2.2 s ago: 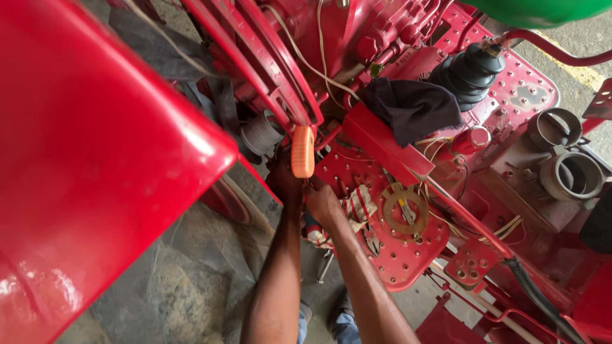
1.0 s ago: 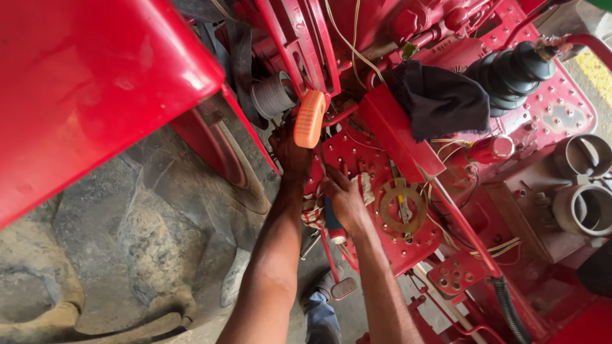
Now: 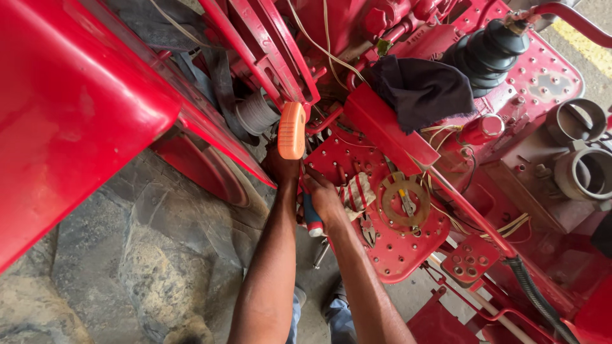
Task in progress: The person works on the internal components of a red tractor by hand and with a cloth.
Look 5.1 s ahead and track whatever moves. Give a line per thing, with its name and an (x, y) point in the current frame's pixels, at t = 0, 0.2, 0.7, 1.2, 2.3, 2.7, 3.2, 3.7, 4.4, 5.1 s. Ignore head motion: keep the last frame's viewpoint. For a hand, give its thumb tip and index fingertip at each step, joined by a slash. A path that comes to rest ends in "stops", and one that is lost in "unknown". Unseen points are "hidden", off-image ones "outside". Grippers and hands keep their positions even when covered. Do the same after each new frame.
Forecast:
screwdriver with blue and red handle: (310, 206) (311, 206) (315, 212) (321, 216) (308, 206) (298, 203) (297, 205) (299, 203) (298, 205) (293, 194)
left hand: (297, 142)/(290, 144) (298, 141)/(290, 146) (304, 138)/(285, 133) (304, 141)/(287, 136) (291, 148)/(281, 138) (295, 148)/(284, 142) stops
right hand: (307, 177)/(304, 166) (306, 171)/(305, 157) (312, 181)/(308, 170) (317, 185)/(313, 173) (304, 179)/(301, 167) (296, 174)/(295, 162) (294, 174)/(293, 164) (298, 170)/(296, 165) (298, 169)/(297, 167) (292, 163)/(295, 158)

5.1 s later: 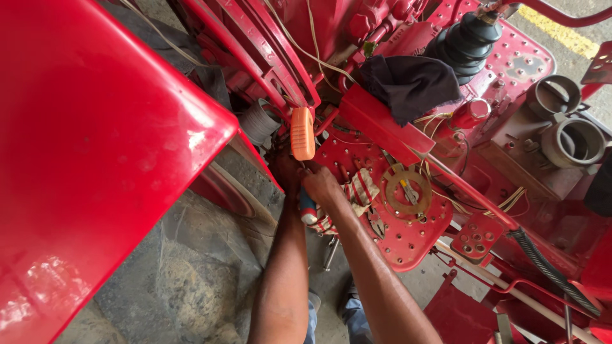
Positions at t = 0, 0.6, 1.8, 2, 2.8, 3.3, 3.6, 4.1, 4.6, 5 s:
screwdriver with blue and red handle: (306, 199) (309, 201) (309, 203) (312, 208) (319, 218) (346, 222) (359, 233) (333, 221) (311, 212) (313, 212)
left hand: (296, 157)/(292, 150) (297, 155)/(291, 147) (300, 151)/(291, 143) (300, 149)/(291, 142) (300, 153)/(284, 144) (306, 154)/(289, 145) (300, 160)/(300, 154) (297, 155)/(291, 154) (296, 152)/(287, 152) (284, 147)/(287, 149)
right hand: (300, 168)/(303, 163) (303, 165)/(304, 164) (303, 171)/(297, 171) (305, 176)/(303, 165) (313, 188)/(308, 179) (334, 195)/(326, 189) (343, 203)/(336, 195) (323, 193)/(320, 182) (305, 181)/(305, 170) (308, 180)/(305, 179)

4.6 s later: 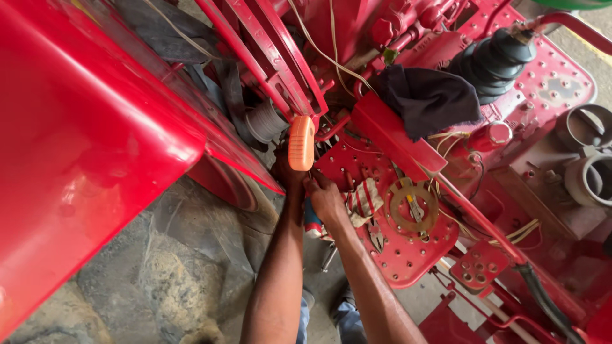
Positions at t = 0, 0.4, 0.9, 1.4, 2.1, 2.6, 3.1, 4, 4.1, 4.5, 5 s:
screwdriver with blue and red handle: (311, 211) (312, 212) (312, 215) (317, 215) (319, 217) (332, 231) (320, 216) (323, 219) (326, 218) (343, 230) (321, 217)
left hand: (301, 151)/(293, 150) (290, 144)/(293, 147) (295, 149)/(288, 148) (295, 145)/(290, 150) (302, 150)/(301, 148) (311, 153)/(296, 143) (305, 151)/(296, 144) (310, 156)/(302, 152) (308, 153)/(300, 149) (311, 161)/(299, 150) (309, 155)/(298, 151)
right hand: (308, 180)/(309, 170) (311, 179)/(308, 179) (310, 183)/(311, 175) (315, 182)/(314, 172) (315, 189)/(314, 178) (326, 198)/(324, 187) (313, 185)/(313, 174) (317, 190)/(317, 178) (317, 188)/(313, 178) (331, 200)/(326, 191) (316, 186)/(315, 177)

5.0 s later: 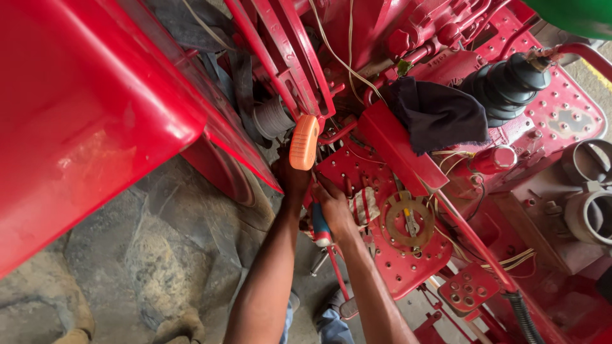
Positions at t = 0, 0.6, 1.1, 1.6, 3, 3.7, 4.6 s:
screwdriver with blue and red handle: (318, 218) (310, 215) (307, 217) (304, 216) (315, 223) (304, 211) (318, 244)
left hand: (309, 153)/(299, 148) (301, 148)/(293, 144) (287, 147)/(292, 152) (289, 146)/(295, 161) (289, 147)/(287, 145) (292, 148)/(295, 149) (301, 162)/(295, 151)
right hand: (315, 186)/(315, 177) (307, 182)/(309, 177) (306, 183)/(307, 185) (306, 183)/(311, 184) (310, 190)/(308, 189) (306, 177)/(313, 185) (318, 212)/(315, 202)

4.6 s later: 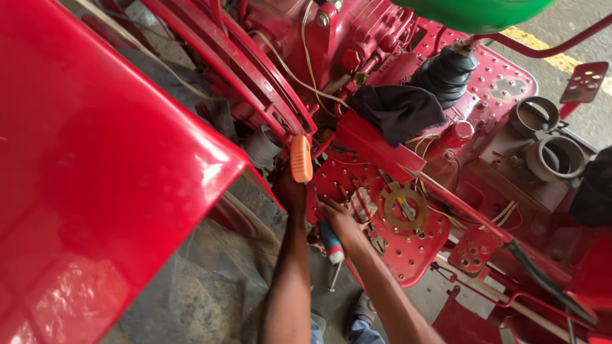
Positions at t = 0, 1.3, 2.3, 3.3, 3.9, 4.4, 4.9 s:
screwdriver with blue and red handle: (327, 233) (326, 210) (317, 209) (358, 215) (341, 209) (328, 210) (341, 216)
left hand: (297, 166)/(290, 158) (299, 156)/(288, 154) (304, 159)/(290, 155) (304, 154)/(297, 145) (301, 149)/(294, 140) (301, 137)/(292, 128) (301, 151)/(292, 145)
right hand: (320, 202)/(316, 197) (316, 182)/(312, 171) (311, 178)/(307, 173) (344, 187)/(340, 182) (329, 180)/(324, 177) (322, 186)/(319, 177) (336, 186)/(331, 179)

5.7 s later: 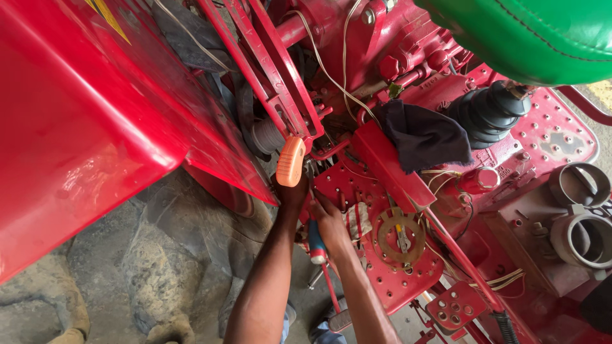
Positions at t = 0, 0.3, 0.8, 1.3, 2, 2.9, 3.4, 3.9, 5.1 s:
screwdriver with blue and red handle: (314, 233) (307, 228) (305, 224) (302, 220) (319, 218) (337, 229) (327, 228) (325, 226) hidden
left hand: (304, 161)/(295, 154) (305, 161)/(296, 156) (304, 159)/(296, 154) (303, 160)/(296, 156) (299, 157)/(294, 151) (307, 182)/(303, 172) (318, 197)/(322, 208) (318, 195)/(322, 209) (300, 182)/(312, 187)
right hand: (313, 203)/(313, 192) (307, 196)/(309, 184) (305, 193)/(304, 186) (303, 185)/(304, 184) (314, 190)/(310, 183) (330, 203)/(325, 199) (328, 202)/(319, 214) (326, 202)/(316, 200) (300, 203)/(302, 184)

